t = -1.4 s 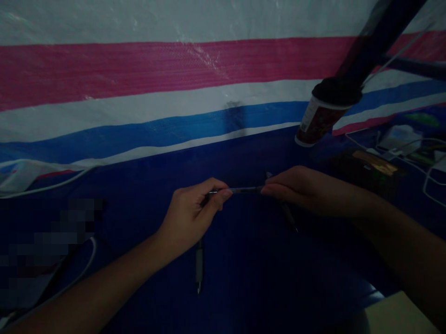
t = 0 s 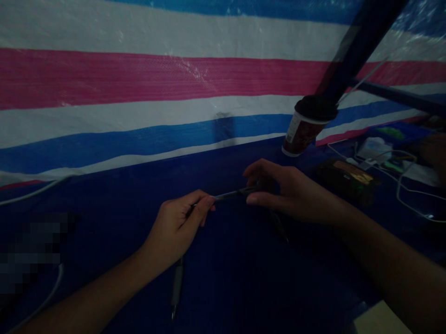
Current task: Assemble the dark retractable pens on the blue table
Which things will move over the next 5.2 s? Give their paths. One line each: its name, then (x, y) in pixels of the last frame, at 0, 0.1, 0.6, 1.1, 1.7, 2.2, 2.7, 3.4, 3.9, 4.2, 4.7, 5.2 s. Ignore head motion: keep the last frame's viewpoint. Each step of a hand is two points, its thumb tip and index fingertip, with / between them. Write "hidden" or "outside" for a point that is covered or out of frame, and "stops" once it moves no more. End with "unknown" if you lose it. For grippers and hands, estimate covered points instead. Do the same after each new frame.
dark retractable pen with grey grip: (230, 195) (230, 195) (233, 194) (236, 189) (233, 192) (229, 197) (228, 196) (228, 202) (243, 220) (262, 201) (269, 205) (270, 201)
left hand: (210, 198)/(212, 215) (211, 196)/(211, 215) (221, 208)/(222, 213) (221, 207)/(226, 206) (221, 209)/(227, 201) (220, 207)/(221, 200) (215, 204)/(220, 197) (218, 209)/(226, 201) (232, 218)/(225, 210) (213, 193)/(210, 184) (212, 195)/(211, 198) (202, 212)/(185, 204)
right hand: (245, 198)/(246, 187) (246, 191)/(251, 195) (255, 179)/(257, 168) (270, 156)/(272, 147) (255, 183)/(254, 173) (257, 169)/(270, 193) (250, 195)/(247, 192) (244, 200)/(241, 206) (246, 241)/(252, 240) (247, 206)/(232, 169) (252, 199)/(240, 171) (254, 193)/(248, 166)

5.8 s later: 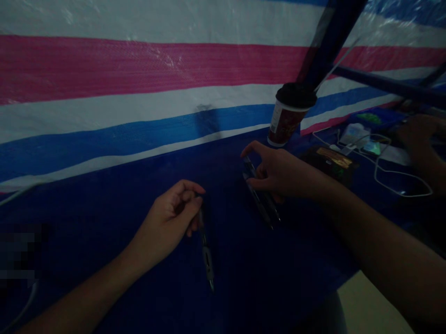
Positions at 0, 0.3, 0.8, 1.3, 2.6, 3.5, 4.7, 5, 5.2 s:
dark retractable pen with grey grip: (263, 192) (259, 192) (271, 192) (272, 197) (268, 206) stops
dark retractable pen with grey grip: (205, 243) (207, 232) (208, 229) (209, 227) (221, 215) (225, 226) (216, 204) stops
left hand: (204, 196)/(202, 194) (204, 193)/(202, 189) (203, 191)/(202, 188) (204, 193)/(205, 190) (221, 219)/(213, 228) (226, 227)/(212, 245) (214, 211)/(210, 217) (213, 208)/(209, 214) (212, 208)/(211, 212)
right hand: (247, 184)/(239, 160) (244, 187)/(238, 159) (249, 187)/(247, 165) (251, 189)/(250, 173) (226, 210)/(259, 225) (228, 238)/(246, 231) (230, 208)/(229, 194) (229, 204)/(231, 196) (234, 202)/(229, 187)

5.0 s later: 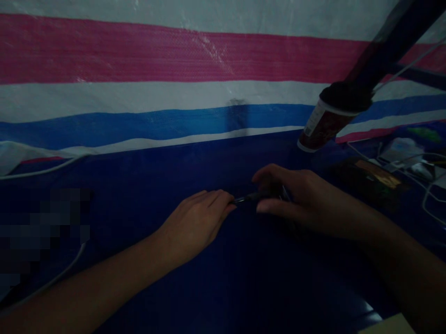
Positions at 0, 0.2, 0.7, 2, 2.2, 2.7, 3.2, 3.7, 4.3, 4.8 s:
dark retractable pen with grey grip: (241, 199) (241, 198) (237, 194) (240, 194) (238, 192) (237, 192) (242, 195) (244, 199) (260, 241) (267, 203)
left hand: (237, 204)/(229, 209) (236, 204)/(231, 207) (227, 200)/(230, 205) (224, 203)/(233, 199) (225, 202)/(233, 195) (226, 202)/(234, 195) (228, 201)/(237, 196) (232, 207)/(239, 200) (255, 227)/(226, 236) (241, 221)/(254, 215)
right hand: (255, 203)/(256, 195) (259, 202)/(254, 186) (262, 187)/(264, 182) (259, 178)/(272, 192) (260, 197)/(263, 186) (259, 194)/(262, 187) (261, 191)/(285, 211) (260, 197)/(280, 213) (254, 256)/(227, 202) (260, 217)/(244, 160)

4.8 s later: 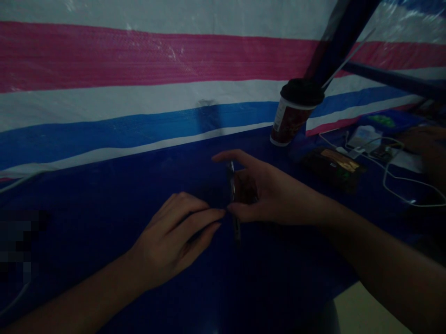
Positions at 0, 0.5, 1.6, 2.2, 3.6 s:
dark retractable pen with grey grip: (234, 201) (244, 170) (243, 187) (247, 192) (246, 189)
right hand: (228, 216)/(209, 161) (233, 178)/(233, 125) (232, 192)/(220, 154) (236, 190)/(224, 160) (235, 180)/(232, 150)

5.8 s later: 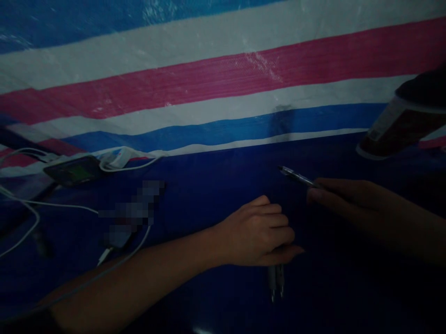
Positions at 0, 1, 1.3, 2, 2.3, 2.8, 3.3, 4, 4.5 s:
dark retractable pen with grey grip: hidden (304, 217) (302, 200) (301, 192) (302, 190) (298, 187) (304, 190) (310, 180) (306, 181)
dark retractable pen with grey grip: (272, 271) (262, 251) stops
dark retractable pen with grey grip: (280, 271) (275, 243) stops
left hand: (303, 248)/(278, 245) (289, 217)/(272, 218) (276, 196)/(269, 212) (275, 194)/(269, 209) (272, 192)/(274, 204) (271, 188)/(277, 192) (277, 200)/(281, 194) stops

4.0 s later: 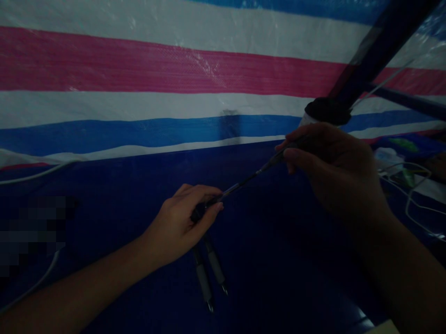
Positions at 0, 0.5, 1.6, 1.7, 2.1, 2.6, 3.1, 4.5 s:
dark retractable pen with grey grip: (239, 186) (236, 187) (230, 196) (229, 197) (229, 200) (227, 199) (239, 238) (258, 207)
left hand: (219, 205)/(223, 198) (218, 205)/(224, 199) (218, 204)/(225, 197) (217, 203)/(224, 197) (214, 204)/(224, 197) (214, 202)/(223, 195) (231, 235)/(235, 214) (219, 221)/(212, 212)
right hand: (281, 152)/(288, 140) (275, 158)/(279, 150) (255, 190)/(261, 192) (256, 197)/(259, 192) (253, 190)/(273, 214) (252, 199)/(271, 215) (245, 252)/(236, 242) (241, 214)/(239, 176)

